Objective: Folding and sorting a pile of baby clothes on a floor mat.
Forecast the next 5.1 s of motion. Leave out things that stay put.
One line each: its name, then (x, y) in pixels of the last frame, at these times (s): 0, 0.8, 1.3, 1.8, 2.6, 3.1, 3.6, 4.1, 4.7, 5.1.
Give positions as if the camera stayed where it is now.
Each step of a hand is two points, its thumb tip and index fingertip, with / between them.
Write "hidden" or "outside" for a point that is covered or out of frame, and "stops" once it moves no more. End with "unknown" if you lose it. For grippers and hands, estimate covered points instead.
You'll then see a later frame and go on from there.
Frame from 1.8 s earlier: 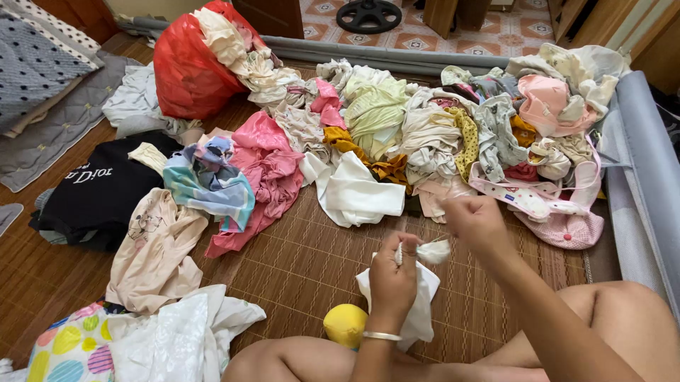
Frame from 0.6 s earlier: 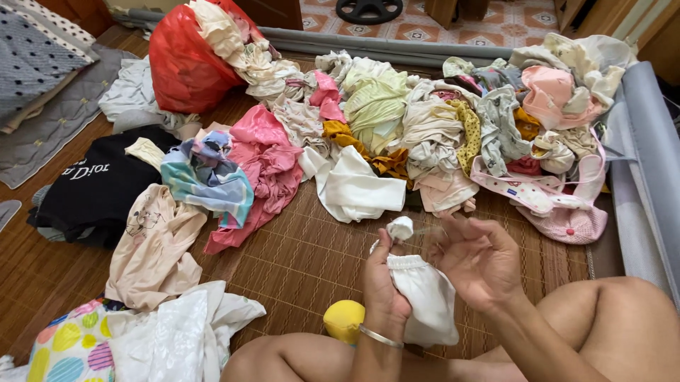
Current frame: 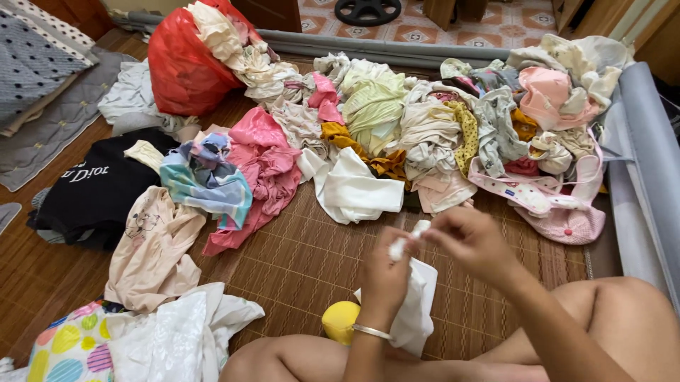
white baby shorts: (414, 297) (421, 293) (412, 282) (481, 306) (533, 154) (579, 135) (517, 132) (509, 84) (502, 130) (462, 218)
left hand: (417, 240)/(412, 242) (406, 232)/(408, 239) (390, 233)/(396, 225) (451, 241)/(436, 235) (401, 55)/(410, 67) (484, 58)/(491, 54) (396, 42)/(390, 58) (501, 29)/(448, 66) (472, 65)/(465, 35) (432, 287)/(438, 271)
right hand: (428, 236)/(430, 236) (427, 243)/(455, 258) (648, 189)/(643, 195) unknown

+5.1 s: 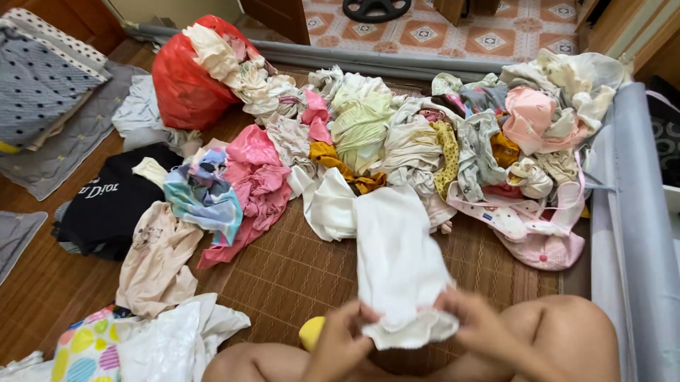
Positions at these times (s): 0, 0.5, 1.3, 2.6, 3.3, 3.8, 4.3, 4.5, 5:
white baby shorts: (399, 271) (388, 257) (141, 350) (163, 346) stops
white baby shorts: (329, 205) (329, 205) (329, 205) (364, 234) (376, 216) (399, 204) (385, 199) (375, 207) (377, 201)
left hand: (372, 332)/(378, 317) (369, 250)/(336, 246) (146, 344)/(103, 353) (338, 235)/(327, 225) (360, 182)/(369, 178) (357, 157)/(352, 152) (368, 154)/(365, 151) (369, 155)/(368, 152) (347, 153)/(347, 150)
right hand: (436, 324)/(432, 312) (400, 254)/(426, 229) (187, 349)/(192, 321) (374, 200)/(376, 220) (414, 190)/(399, 186) (426, 158)/(426, 152) (444, 194)/(451, 191) (425, 219)/(400, 242) (422, 192)/(415, 196)

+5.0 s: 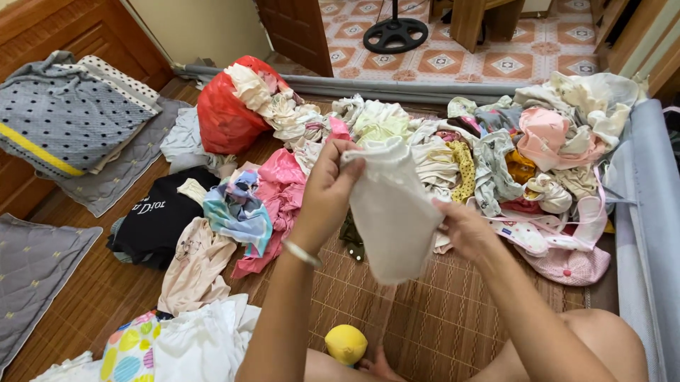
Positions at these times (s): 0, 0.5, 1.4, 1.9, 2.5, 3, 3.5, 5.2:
white baby shorts: (391, 212) (417, 289) (329, 285) (214, 346) (211, 340) stops
mustard yellow baby shorts: (383, 197) (383, 197) (383, 197) (383, 197) (380, 224) (412, 263) (389, 263) hidden
left hand: (362, 163)/(362, 161) (384, 324)/(387, 317) (311, 279)/(309, 274) (199, 371)/(157, 372) (286, 318)/(269, 301) (387, 255)/(392, 250) (375, 245)/(377, 239) unknown
right hand: (433, 203)/(427, 208) (467, 303)/(464, 303) (336, 274)/(335, 272) (288, 290)/(292, 282) (383, 217)/(385, 216) (441, 222)/(437, 223) (392, 315)/(412, 244) (361, 206)/(363, 197)

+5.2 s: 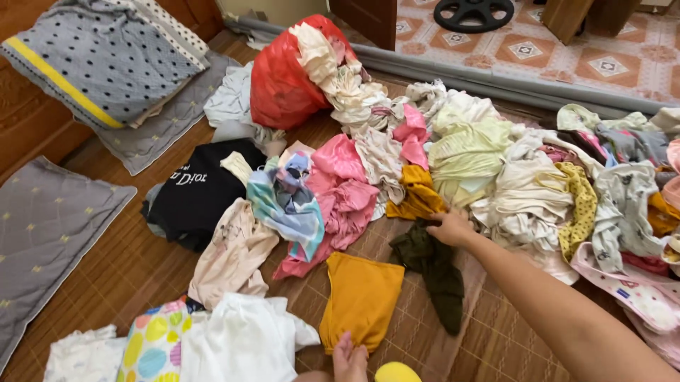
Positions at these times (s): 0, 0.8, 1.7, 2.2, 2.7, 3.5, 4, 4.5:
mustard yellow baby shirt: (419, 195) (491, 307) (585, 353) (562, 347) (591, 366) (490, 342) (470, 330) (360, 305)
right hand: (428, 229)/(431, 216) (551, 334)/(538, 258) outside outside/(658, 291) outside/(660, 332) (531, 351)/(546, 339) (481, 338)/(488, 319) (459, 368)/(448, 353)

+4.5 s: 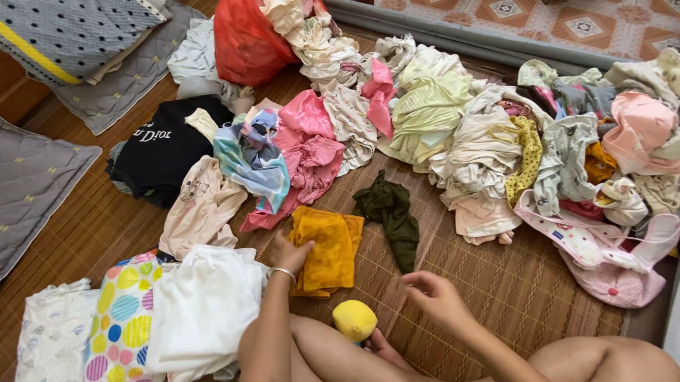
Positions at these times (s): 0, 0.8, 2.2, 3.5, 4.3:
mustard yellow baby shirt: (326, 248) (290, 244) stops
dark olive green baby shirt: (390, 214) (395, 236) (476, 255) (437, 251) (432, 243)
left hand: (315, 241)/(287, 226) (375, 272)/(359, 219) (445, 264)/(436, 222) (384, 231)/(380, 212) (437, 263)/(428, 241)
right hand: (405, 292)/(397, 281) (409, 272)/(408, 265) (528, 219)/(515, 203) (492, 240)/(501, 217) (450, 267)/(452, 256)

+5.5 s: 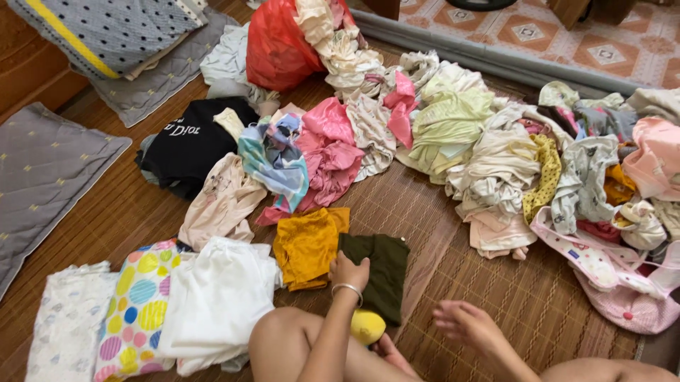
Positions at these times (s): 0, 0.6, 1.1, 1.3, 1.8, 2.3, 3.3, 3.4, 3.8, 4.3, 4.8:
pink baby shirt: (335, 168) (328, 159) (448, 210) (480, 238) (498, 268) (491, 250) (476, 272) (494, 298) (498, 303) (545, 281) (563, 293)
left hand: (368, 255)/(340, 249) (333, 181)/(328, 182) (413, 183)/(420, 160) (424, 181)/(430, 165) (426, 201)/(434, 180) (441, 176)/(427, 167) (538, 313)/(541, 307) outside/(608, 381) (458, 232)/(462, 237) (461, 225)/(447, 210) (520, 271)/(513, 260)
right hand: (450, 302)/(439, 303) (475, 309)/(465, 308) (433, 248)/(453, 197) (490, 245)/(487, 236) (600, 254)/(591, 246) (546, 203)/(542, 195) (475, 282)/(463, 272) (475, 282)/(463, 271) (488, 300)/(471, 282) (620, 265)/(601, 252) (660, 256)/(654, 232)

